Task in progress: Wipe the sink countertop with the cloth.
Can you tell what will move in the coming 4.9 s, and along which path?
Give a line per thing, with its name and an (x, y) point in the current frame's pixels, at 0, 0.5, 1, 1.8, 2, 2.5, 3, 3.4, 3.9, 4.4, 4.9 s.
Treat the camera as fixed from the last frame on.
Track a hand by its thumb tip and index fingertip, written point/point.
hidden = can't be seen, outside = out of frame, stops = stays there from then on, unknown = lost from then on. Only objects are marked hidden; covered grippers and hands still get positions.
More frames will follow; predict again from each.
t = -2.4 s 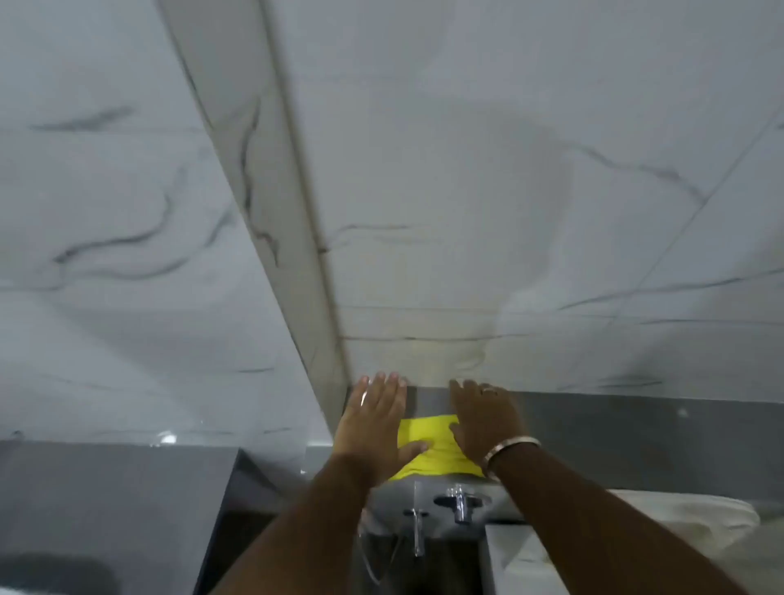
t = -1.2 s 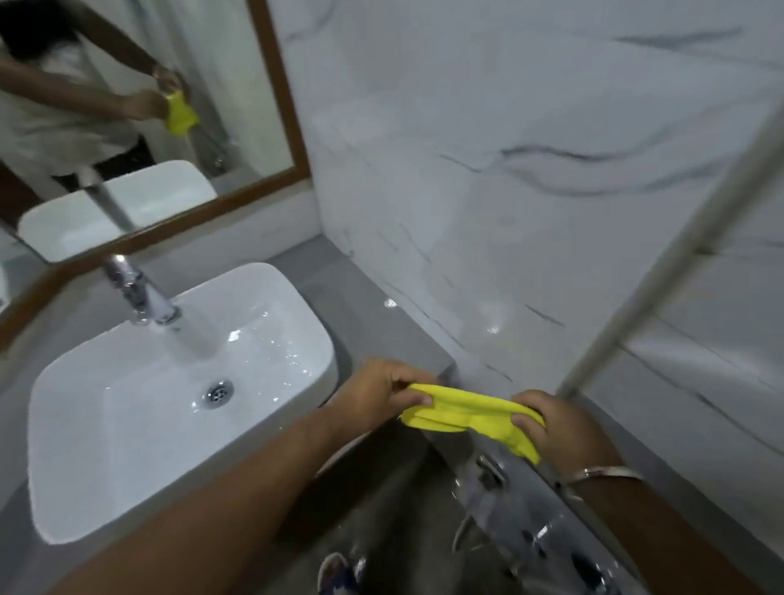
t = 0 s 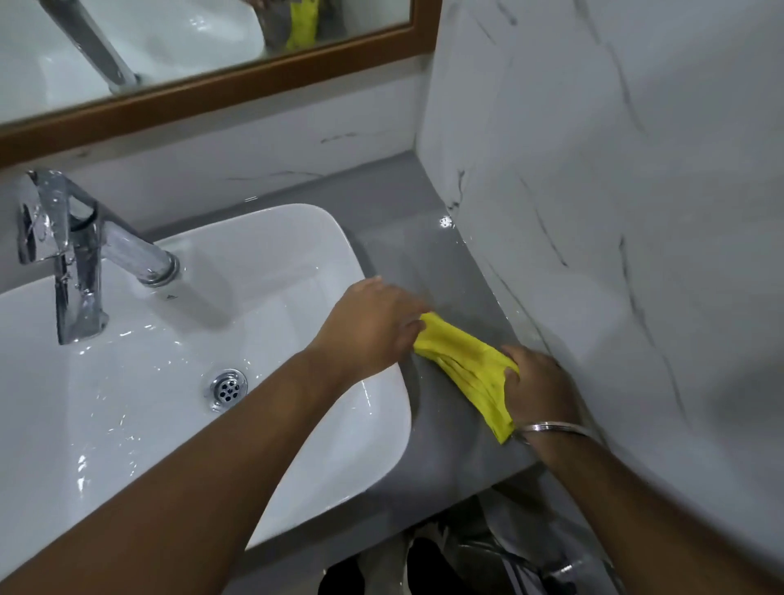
yellow cloth: (469, 368) (476, 360) (439, 302) (452, 339) (439, 288) (453, 318) (471, 388) (448, 474) (436, 480) (435, 467) (388, 504)
left hand: (423, 319)/(419, 319) (413, 329)/(399, 256) (405, 328)/(395, 254) (402, 329)/(390, 253) (401, 329)/(391, 252) (402, 330)/(394, 254) (401, 332)/(399, 258) (397, 332)/(410, 266) (396, 332)/(410, 268) (395, 335)/(407, 269) (215, 479)/(201, 402)
right hand: (511, 368)/(505, 345) (454, 370)/(459, 330) (414, 296)/(406, 271) (445, 342)/(421, 311) (415, 280)/(409, 249) (427, 322)/(422, 286) (450, 391)/(439, 352) (409, 467)/(401, 421) (417, 480)/(414, 431) (416, 481)/(409, 436) (390, 516)/(384, 468)

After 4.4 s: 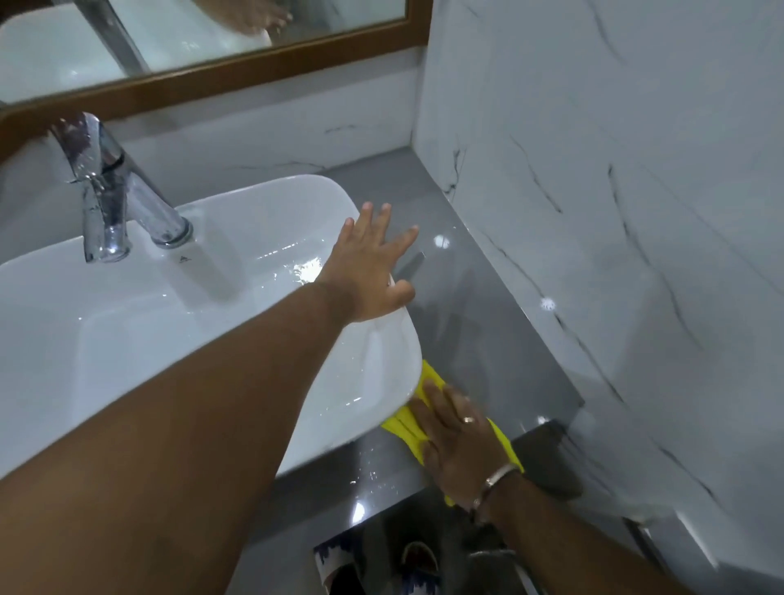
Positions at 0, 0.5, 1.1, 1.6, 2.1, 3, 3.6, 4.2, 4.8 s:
yellow cloth: (446, 428) (400, 465) (331, 498) (266, 529) (204, 559) outside outside outside outside
left hand: (402, 285)/(411, 227) (229, 415)/(215, 347) (39, 494)/(46, 418) (27, 494)/(36, 418) (33, 486)/(36, 412) outside outside outside outside
right hand: (427, 444)/(418, 398) (402, 477)/(394, 431) (333, 526)/(329, 476) (254, 567)/(260, 509) (218, 592)/(207, 534) outside outside outside outside

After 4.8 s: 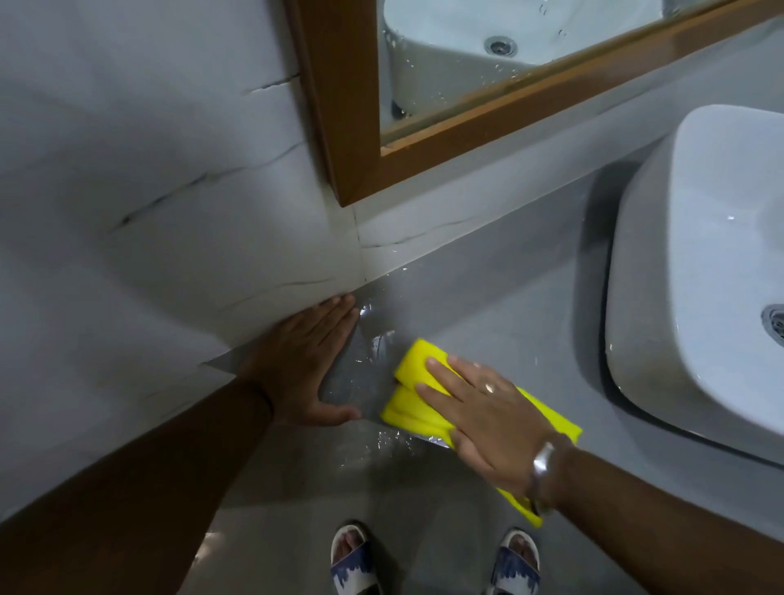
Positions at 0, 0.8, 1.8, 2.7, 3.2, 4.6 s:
yellow cloth: (472, 423) (494, 348) (443, 386) (443, 398) (441, 388) (290, 359)
left hand: (362, 406)/(349, 310) (362, 406)/(350, 311) (363, 404)/(347, 312) (360, 405)/(350, 312) (510, 429)/(447, 383) (333, 373)/(322, 352)
right hand: (456, 434)/(424, 385) (467, 338)/(470, 293) (415, 381)/(408, 333) (475, 314)/(473, 277) stops

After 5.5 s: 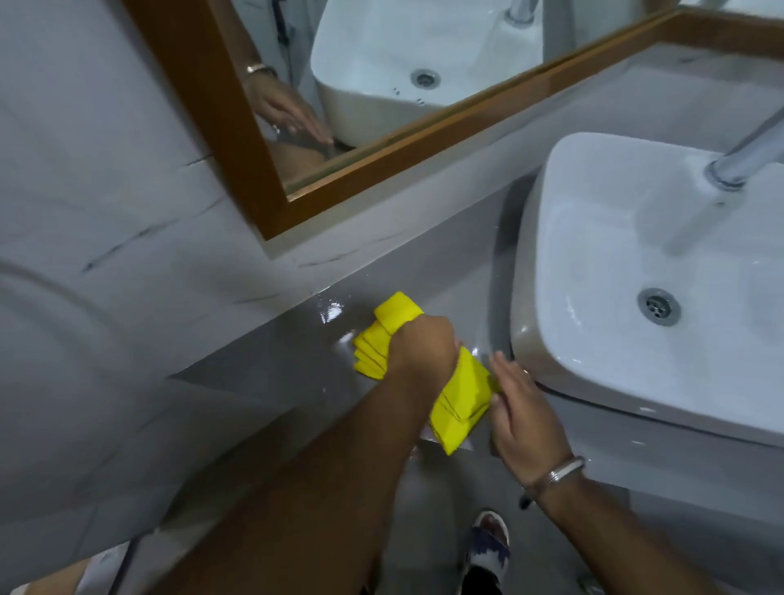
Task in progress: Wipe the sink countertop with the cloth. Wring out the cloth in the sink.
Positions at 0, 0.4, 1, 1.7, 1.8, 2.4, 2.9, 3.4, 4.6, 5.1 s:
yellow cloth: (426, 371) (417, 373) (420, 383) (734, 320) (778, 321) outside (750, 301) (777, 304) outside outside
left hand: (450, 361)/(429, 349) (386, 372)/(380, 351) (397, 412)/(390, 373) (703, 313)/(703, 282) (757, 313)/(762, 283) (759, 298)/(781, 245) (715, 300)/(718, 301) outside outside outside/(781, 261)
right hand: (489, 394)/(486, 358) (444, 409)/(455, 361) (442, 391)/(438, 369) (752, 367)/(757, 318) outside outside (777, 309)/outside outside/(779, 271) outside outside

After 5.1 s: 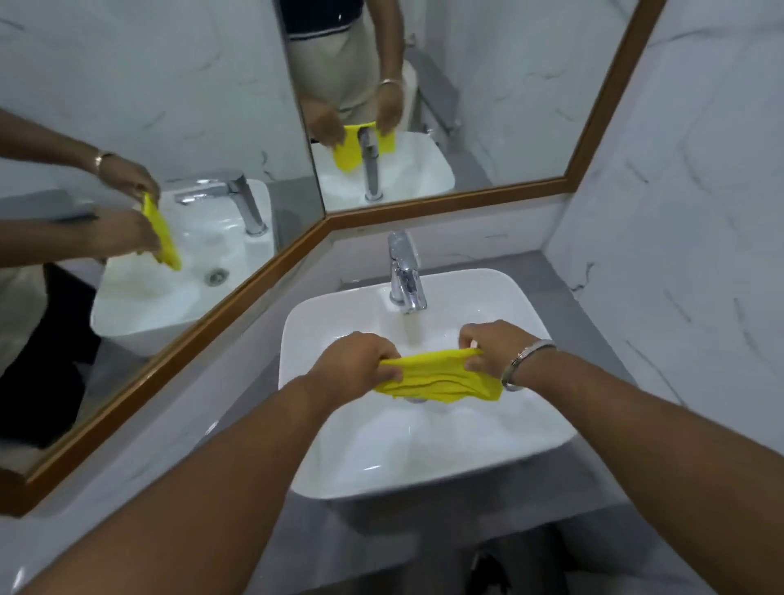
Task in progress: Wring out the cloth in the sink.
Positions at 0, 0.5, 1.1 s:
yellow cloth: (439, 375) (634, 523) outside
left hand: (397, 373)/(394, 367) (598, 470)/(589, 451) outside
right hand: (463, 363)/(463, 351) (747, 577)/(759, 573) outside

